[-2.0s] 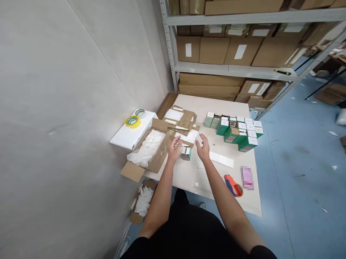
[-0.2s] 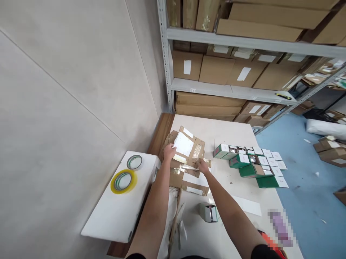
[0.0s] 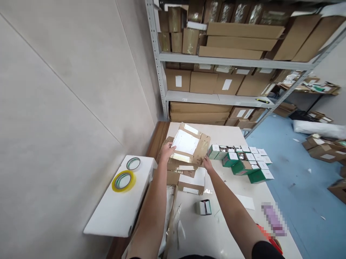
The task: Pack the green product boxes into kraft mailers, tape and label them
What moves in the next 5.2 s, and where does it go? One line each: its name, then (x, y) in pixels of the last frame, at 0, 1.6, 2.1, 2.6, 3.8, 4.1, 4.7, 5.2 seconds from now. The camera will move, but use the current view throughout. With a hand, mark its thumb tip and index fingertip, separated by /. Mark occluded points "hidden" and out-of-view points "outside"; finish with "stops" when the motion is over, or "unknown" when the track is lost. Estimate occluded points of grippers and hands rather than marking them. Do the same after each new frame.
small kraft mailer box: (188, 145) (249, 253) (254, 254) (252, 252) (245, 242) (242, 240) (237, 236) (248, 239)
orange and blue tape dispenser: (269, 240) (269, 240) (269, 240) (269, 240) (269, 240) (266, 232) (259, 230) (282, 227)
left hand: (176, 147)/(175, 145) (228, 249)/(213, 226) (236, 248)/(231, 239) (233, 256)/(232, 252) (240, 248)/(225, 224) unknown
right hand: (202, 156)/(202, 155) (266, 254)/(259, 230) (262, 240)/(257, 221) (265, 244)/(264, 238) (258, 250)/(254, 229) (274, 240)/(275, 224) (266, 241)/(270, 240) (295, 247)/(293, 241)

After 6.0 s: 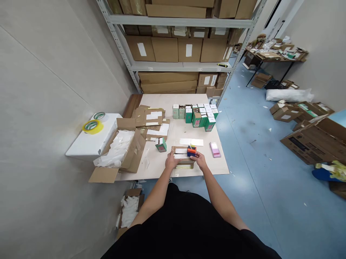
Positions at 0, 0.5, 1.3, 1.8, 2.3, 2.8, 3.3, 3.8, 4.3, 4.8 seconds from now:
small kraft mailer box: (183, 158) (188, 156) (187, 163) stops
left hand: (181, 159)/(173, 148) (186, 160)/(179, 145) (183, 166)/(180, 151) (184, 165)/(179, 151) (183, 162)/(182, 147) (185, 157)/(188, 154) (176, 147)/(176, 146) (174, 151)/(174, 151) (173, 155)/(172, 155) (176, 158)/(170, 155)
right hand: (190, 157)/(191, 153) (194, 153)/(195, 151) (194, 160)/(195, 156) (193, 161)/(193, 157) (192, 163)/(192, 159) (192, 163)/(192, 158) (192, 161)/(191, 157) (194, 156)/(195, 157) (190, 154)/(193, 157) (189, 154)/(193, 157)

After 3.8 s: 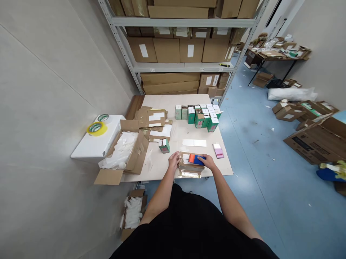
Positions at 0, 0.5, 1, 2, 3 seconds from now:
orange and blue tape dispenser: (196, 159) (194, 159) (193, 159) (201, 159) (208, 162)
left hand: (178, 152)/(178, 152) (177, 156)/(176, 157) (179, 159)/(174, 157) (184, 169)/(184, 153) (183, 167)/(185, 152)
right hand: (198, 157)/(199, 159) (194, 155)/(197, 158) (193, 155)/(197, 158) (202, 157)/(206, 158) (208, 160)/(210, 160)

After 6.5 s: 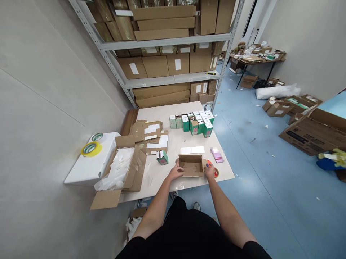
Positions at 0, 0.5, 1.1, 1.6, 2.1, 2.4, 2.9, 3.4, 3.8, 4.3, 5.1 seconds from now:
small kraft mailer box: (191, 165) (188, 166) (165, 182) (144, 199) (139, 202) (140, 201) (150, 191) (177, 170) (189, 165) (179, 168) (179, 168)
green product box: (162, 158) (162, 158) (162, 158) (162, 158) (162, 158) (162, 158) (162, 158) (162, 158) (162, 158) (160, 156) (155, 157)
white padding sheet: hidden hidden hidden hidden (134, 163) (131, 160) (136, 158) (176, 168) (186, 165) (183, 166) (183, 166)
left hand: (183, 174)/(183, 172) (182, 174)/(183, 175) (162, 197)/(164, 195) (146, 211)/(148, 209) (143, 211)/(145, 210) (144, 211)/(146, 210) (151, 202)/(152, 200) (173, 183)/(174, 181) (183, 175)/(184, 174) (163, 162)/(165, 156) (149, 156)/(146, 151)
right hand: (205, 166)/(207, 163) (202, 166)/(202, 159) (175, 162)/(180, 152) (133, 172)/(130, 166) (132, 166)/(132, 166) (130, 163)/(131, 164) (139, 156)/(137, 156) (181, 177)/(177, 174) (191, 166)/(188, 160) (168, 155)/(169, 153) (157, 156)/(159, 154)

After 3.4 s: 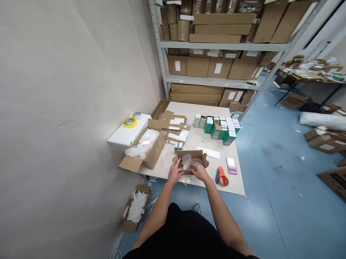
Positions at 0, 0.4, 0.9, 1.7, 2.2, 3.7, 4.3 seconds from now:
small kraft mailer box: (191, 162) (202, 162) (193, 162) (193, 162) (193, 162) (187, 161) (166, 153)
green product box: (179, 147) (179, 147) (178, 146) (173, 145) (193, 151) (185, 165) (169, 157)
white padding sheet: (189, 161) (199, 162) (195, 162) (195, 162) (195, 162) (186, 161) hidden
left hand: (183, 172)/(184, 171) (193, 170)/(194, 169) (179, 152)/(182, 147) (169, 142)/(168, 137) (182, 144)/(183, 141) (182, 171)/(183, 172) (163, 163)/(164, 164)
right hand: (192, 170)/(189, 166) (203, 163)/(203, 158) (185, 147)/(186, 146) (175, 145)/(177, 144) (199, 151)/(206, 151) (193, 160)/(192, 153) (160, 136)/(157, 131)

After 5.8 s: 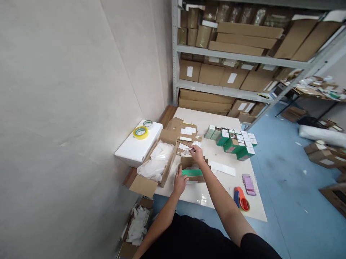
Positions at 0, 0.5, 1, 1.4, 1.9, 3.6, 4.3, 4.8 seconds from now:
small kraft mailer box: (193, 170) (214, 181) (215, 187) (215, 186) (215, 182) (214, 181) (209, 179) (209, 179)
orange and blue tape dispenser: (241, 199) (241, 199) (241, 199) (241, 199) (241, 199) hidden (219, 178) (218, 179)
green product box: (192, 173) (210, 184) (213, 186) (213, 185) hidden hidden hidden hidden
small white padding piece: (186, 152) (214, 180) (214, 183) (214, 181) (214, 179) hidden hidden hidden
left hand: (187, 179)/(188, 180) (206, 189)/(206, 188) (202, 189)/(197, 177) (205, 200)/(202, 182) (203, 182)/(200, 171) (209, 185)/(208, 177) (213, 167)/(214, 165) (218, 170)/(217, 173)
right hand: (191, 150)/(188, 148) (220, 184)/(218, 178) (227, 192)/(230, 183) (221, 206)/(221, 187) (226, 188)/(227, 188) unknown

